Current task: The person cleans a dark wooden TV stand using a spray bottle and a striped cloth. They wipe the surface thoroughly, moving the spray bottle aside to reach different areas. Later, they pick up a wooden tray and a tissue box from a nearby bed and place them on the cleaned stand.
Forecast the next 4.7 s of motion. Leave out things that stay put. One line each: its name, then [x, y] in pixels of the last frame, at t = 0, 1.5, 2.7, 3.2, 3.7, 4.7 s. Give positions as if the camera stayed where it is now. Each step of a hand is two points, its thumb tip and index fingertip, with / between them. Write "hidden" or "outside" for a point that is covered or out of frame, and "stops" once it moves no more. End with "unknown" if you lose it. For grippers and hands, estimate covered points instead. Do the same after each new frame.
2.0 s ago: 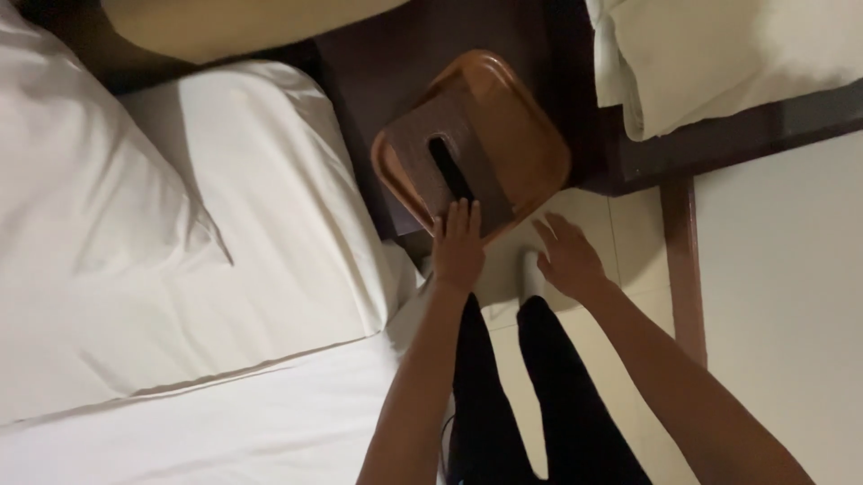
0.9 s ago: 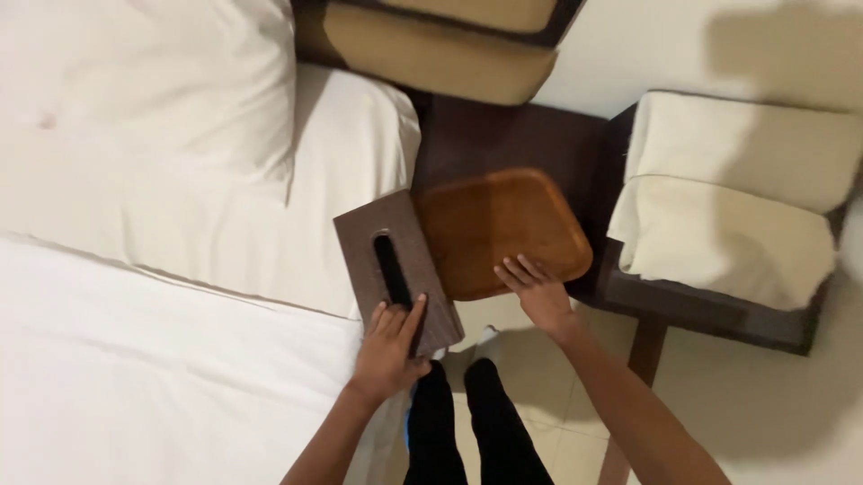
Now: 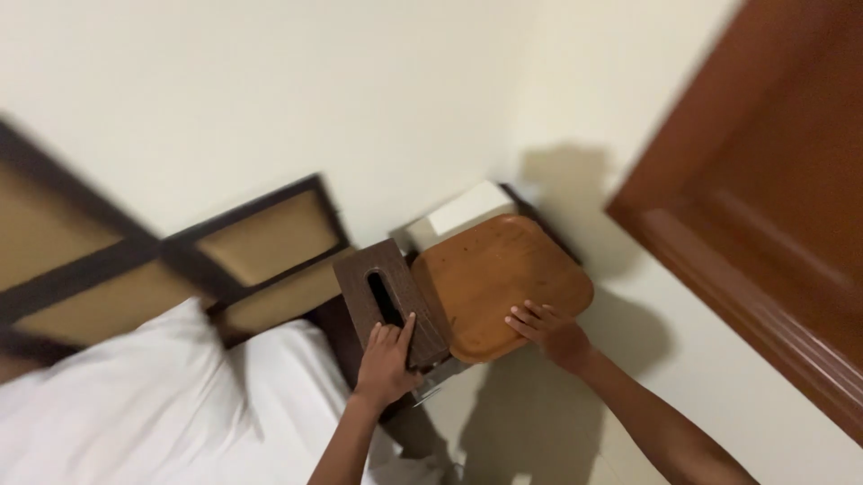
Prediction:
dark brown wooden tissue box: [390, 304] [547, 359] [552, 462] outside outside outside
orange-brown wooden tray: [499, 287] [574, 330] [588, 405] [622, 482] outside outside
left hand: [418, 377]/[410, 312] [585, 455]/[567, 370] outside/[566, 457] outside outside outside
right hand: [527, 332]/[507, 316] [621, 395]/[602, 380] [640, 446]/[623, 440] outside outside outside

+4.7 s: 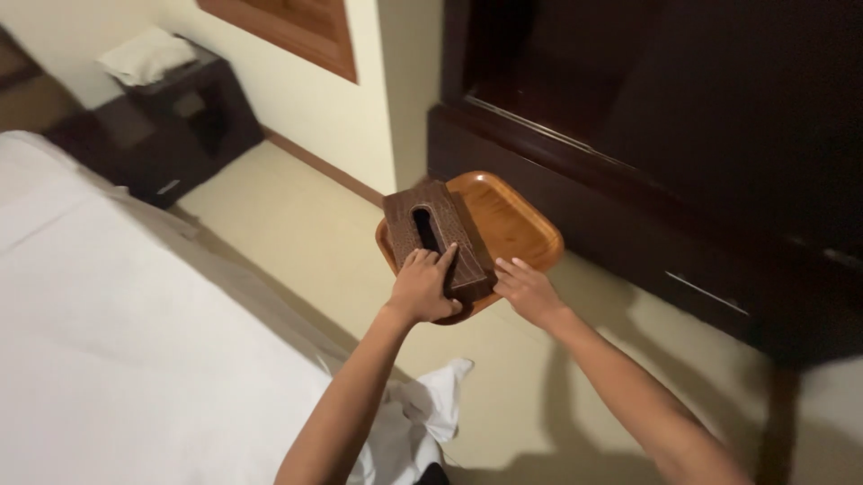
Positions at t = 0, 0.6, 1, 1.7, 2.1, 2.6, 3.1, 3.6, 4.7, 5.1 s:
dark brown wooden tissue box: [434, 240] [585, 294] [727, 436] outside outside outside outside outside stops
orange-brown wooden tray: [477, 242] [645, 325] [776, 475] outside outside outside outside outside stops
left hand: [457, 306]/[448, 243] [546, 362]/[567, 301] [616, 464]/[661, 395] outside outside outside outside outside outside outside
right hand: [508, 287]/[498, 284] [631, 381]/[616, 349] outside/[690, 461] outside outside outside outside outside outside outside

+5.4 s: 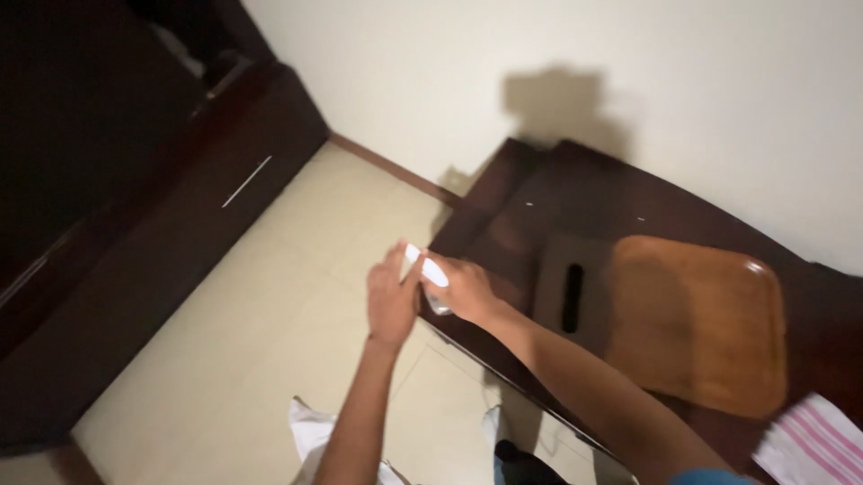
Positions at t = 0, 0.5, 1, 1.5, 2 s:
clear spray bottle with white and red nozzle: [433, 280] [540, 326] outside outside outside
left hand: [414, 280]/[421, 254] [470, 291]/[497, 258] [585, 392]/[617, 357] [648, 463]/[681, 439] outside/[709, 481]
right hand: [428, 279]/[426, 249] [483, 293]/[491, 275] [588, 391]/[598, 356] [642, 453]/[649, 430] outside/[679, 448]

